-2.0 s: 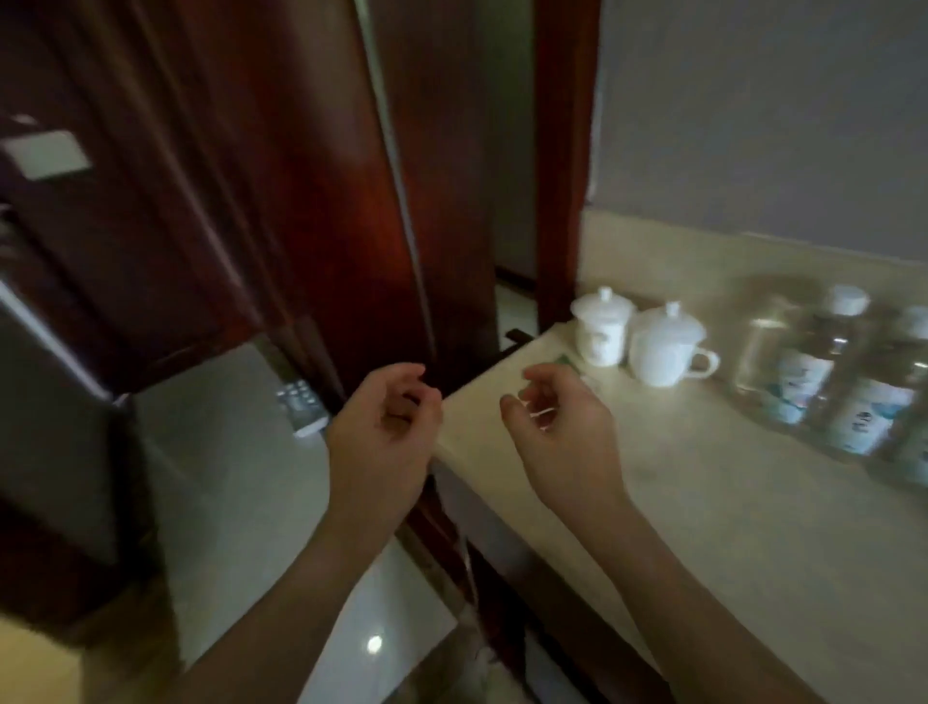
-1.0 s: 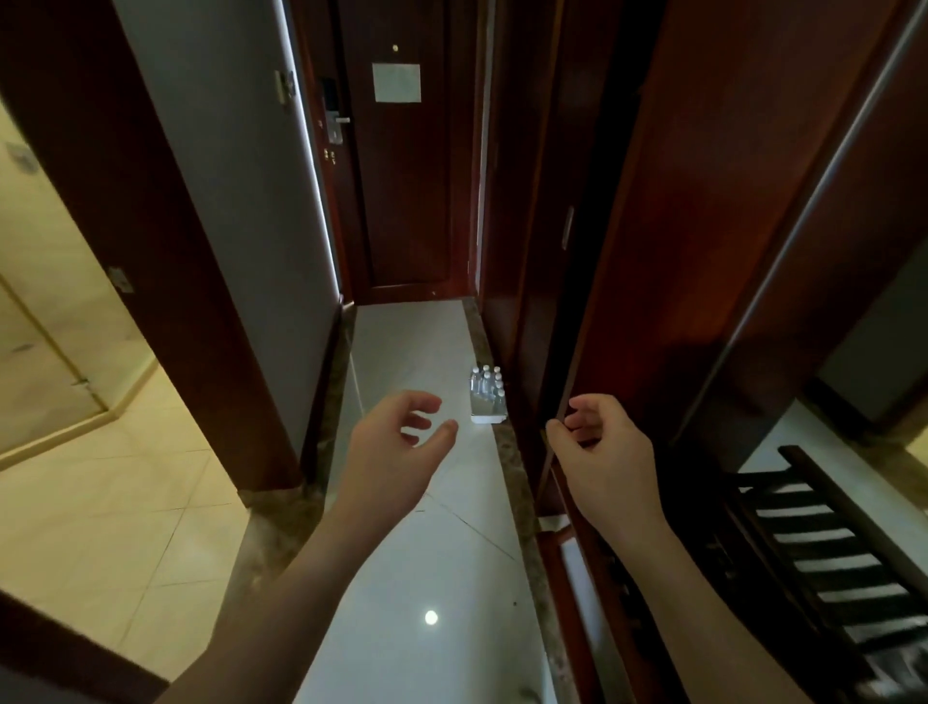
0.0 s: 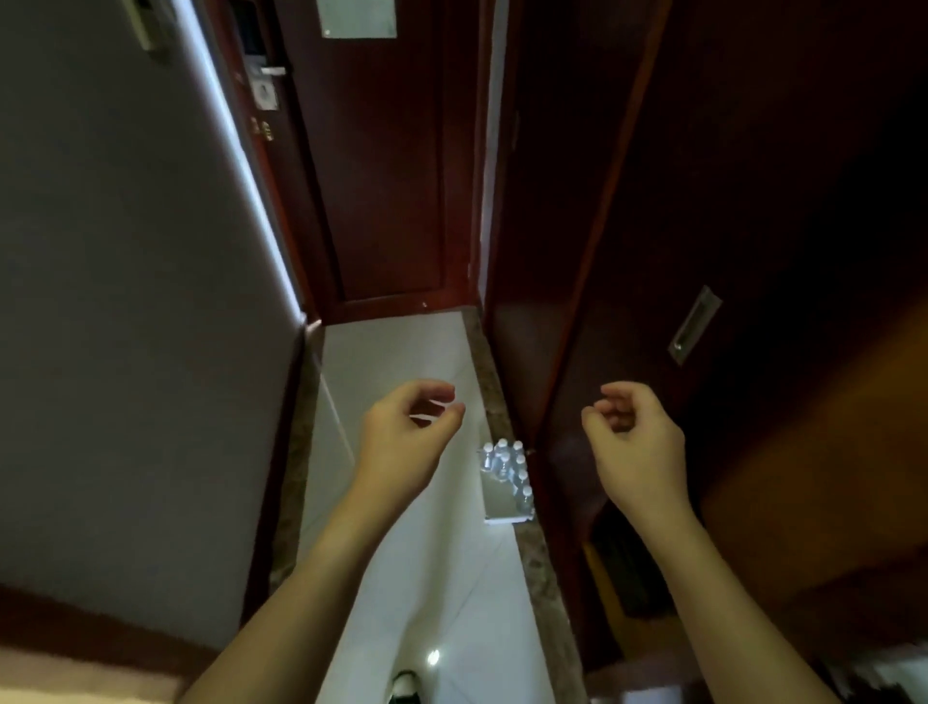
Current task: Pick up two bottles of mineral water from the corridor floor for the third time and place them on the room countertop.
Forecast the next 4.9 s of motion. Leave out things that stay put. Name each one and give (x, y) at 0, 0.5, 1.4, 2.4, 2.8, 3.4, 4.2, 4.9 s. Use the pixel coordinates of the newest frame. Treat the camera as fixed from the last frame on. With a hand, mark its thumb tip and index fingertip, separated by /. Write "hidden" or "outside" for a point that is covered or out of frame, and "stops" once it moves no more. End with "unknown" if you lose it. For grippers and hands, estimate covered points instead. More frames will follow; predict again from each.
clear water bottle with white cap: (519, 478) (519, 478) (521, 474) (507, 335) (489, 215) (518, 137) outside hidden
clear water bottle with white cap: (523, 496) (523, 496) (524, 496) (530, 348) (517, 215) (559, 142) hidden hidden
left hand: (459, 404)/(458, 391) (493, 312)/(494, 306) (517, 482)/(528, 474) (511, 346)/(510, 339) (498, 202)/(504, 222) (541, 145)/(531, 143) unknown
right hand: (588, 409)/(597, 389) (574, 325)/(576, 322) (515, 499)/(529, 487) (523, 348)/(523, 344) (519, 213)/(510, 211) (557, 125)/(559, 137) unknown

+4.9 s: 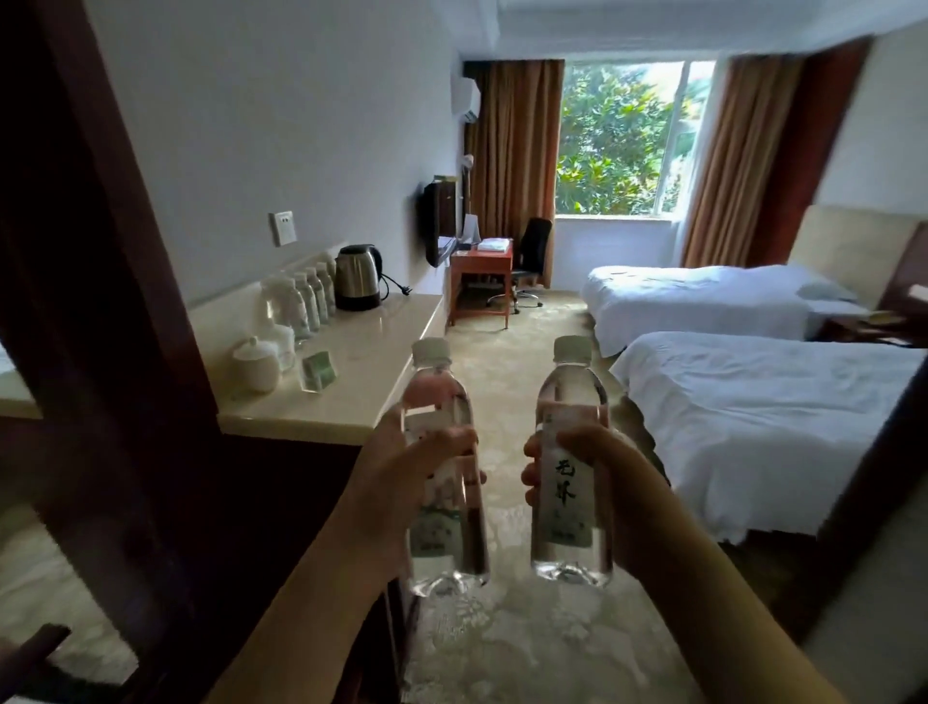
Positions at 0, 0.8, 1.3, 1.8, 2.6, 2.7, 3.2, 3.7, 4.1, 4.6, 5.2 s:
clear water bottle with white cap: (441, 472) (580, 285) (558, 251) (576, 232) (551, 215) (551, 211) (552, 207) (533, 203) (526, 202) (522, 203) (492, 206)
clear water bottle with white cap: (571, 464) (631, 292) (594, 253) (600, 234) (568, 215) (567, 211) (565, 208) (545, 203) (535, 200) (528, 204) (496, 205)
left hand: (472, 438)/(467, 406) (597, 266)/(587, 268) (569, 234)/(561, 237) (583, 219)/(580, 222) (554, 204)/(550, 208) (553, 202)/(551, 205) (555, 201)/(553, 203) (536, 196)/(531, 198) (528, 195)/(525, 199) (524, 198)/(521, 200) (492, 204)/(489, 204)
right hand: (552, 446)/(531, 425) (627, 276)/(615, 285) (588, 240)/(583, 250) (598, 223)/(593, 231) (566, 210)/(563, 213) (565, 206)/(562, 209) (563, 203)/(561, 207) (543, 200)/(540, 201) (533, 197)/(531, 199) (526, 200)/(523, 204) (497, 203)/(492, 205)

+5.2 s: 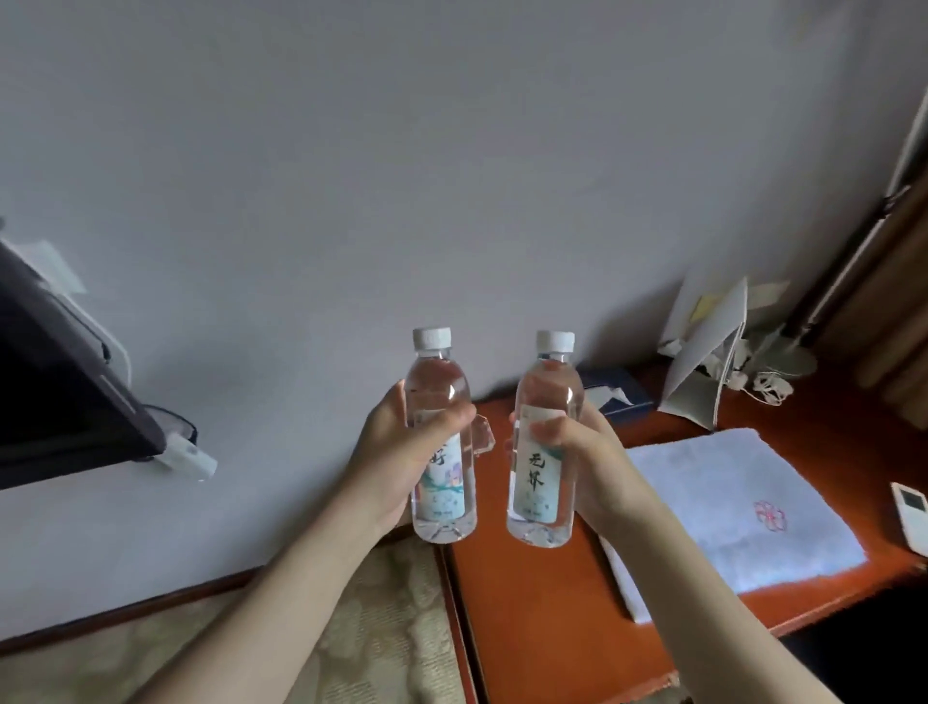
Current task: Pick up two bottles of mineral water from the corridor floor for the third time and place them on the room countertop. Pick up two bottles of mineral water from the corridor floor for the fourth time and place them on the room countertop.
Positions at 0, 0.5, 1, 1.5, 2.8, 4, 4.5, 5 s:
clear water bottle with white cap: (439, 440) (485, 444) (483, 492) (479, 509) (459, 458) hidden hidden hidden
clear water bottle with white cap: (545, 443) (538, 437) (517, 482) (513, 501) (490, 452) hidden hidden hidden
left hand: (470, 415)/(460, 391) (513, 455)/(486, 416) (509, 503)/(481, 474) (496, 528)/(475, 500) (474, 480)/(456, 453) unknown
right hand: (532, 440)/(517, 411) (539, 460)/(525, 429) (517, 511)/(502, 476) (504, 530)/(505, 492) (486, 485)/(486, 453) unknown

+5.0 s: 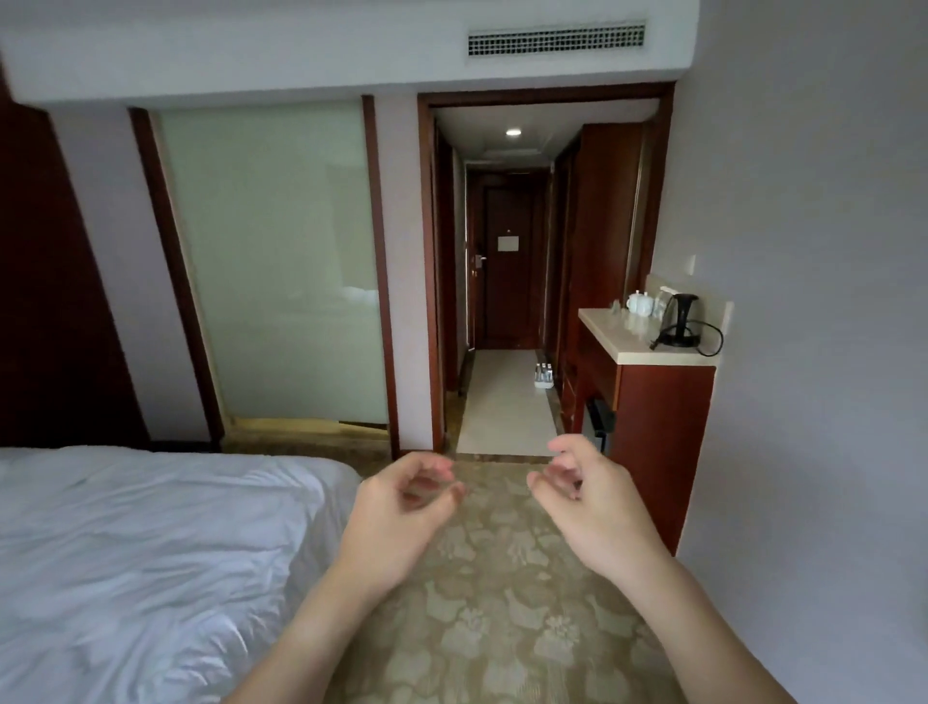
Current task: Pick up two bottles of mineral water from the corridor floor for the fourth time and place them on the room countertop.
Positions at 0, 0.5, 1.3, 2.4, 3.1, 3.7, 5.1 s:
left hand: (462, 486)/(457, 473) (451, 347)/(448, 341) (489, 289)/(488, 285) (506, 267)/(505, 265) (510, 263)/(510, 261) (530, 276)/(530, 275) (543, 362)/(541, 361)
right hand: (529, 473)/(540, 444) (477, 345)/(485, 334) (502, 289)/(507, 285) (515, 268)/(518, 267) (517, 261)/(520, 259) (537, 276)/(540, 275) (542, 361)/(550, 363)

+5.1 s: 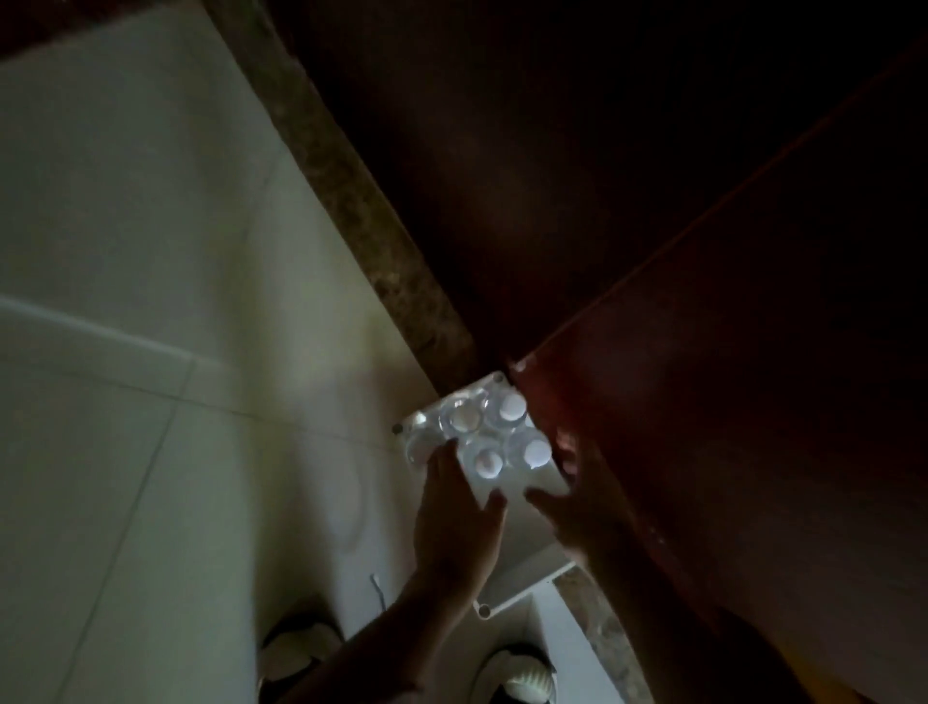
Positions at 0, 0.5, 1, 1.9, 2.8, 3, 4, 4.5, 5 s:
left hand: (503, 484)/(455, 429) (513, 475)/(481, 442) unknown
right hand: (504, 497)/(548, 428) (502, 470)/(525, 428) unknown

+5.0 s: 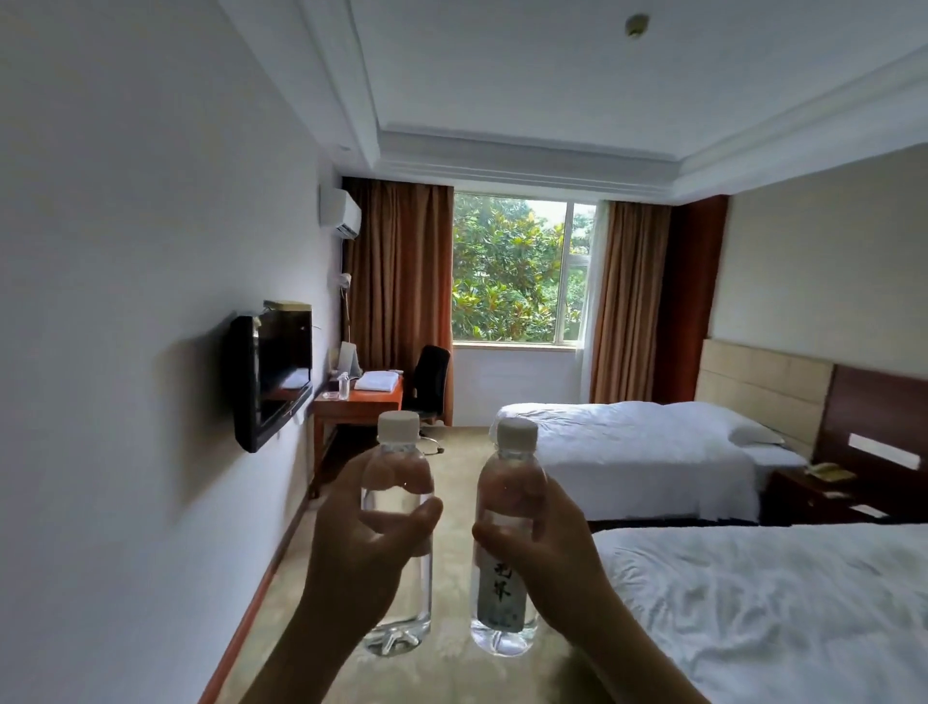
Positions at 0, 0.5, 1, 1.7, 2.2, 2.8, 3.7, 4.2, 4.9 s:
clear water bottle with white cap: (396, 534) (460, 395) (448, 354) (486, 333) (533, 326) (606, 329) (715, 346) (784, 357) (857, 414)
clear water bottle with white cap: (509, 538) (509, 401) (488, 354) (514, 338) (554, 330) (624, 335) (731, 350) (797, 360) (876, 424)
left hand: (443, 501)/(431, 470) (479, 386)/(475, 371) (459, 348)/(454, 340) (495, 329)/(491, 324) (542, 322)/(538, 319) (612, 327)/(612, 322) (721, 346)/(723, 340) (789, 358)/(792, 353) (862, 417)/(864, 412)
right hand: (471, 526)/(491, 488) (495, 392)/(502, 387) (479, 349)/(483, 348) (506, 333)/(513, 333) (548, 327)/(554, 327) (620, 333)/(627, 333) (726, 347)/(735, 348) (791, 358)/(801, 358) (868, 422)/(878, 425)

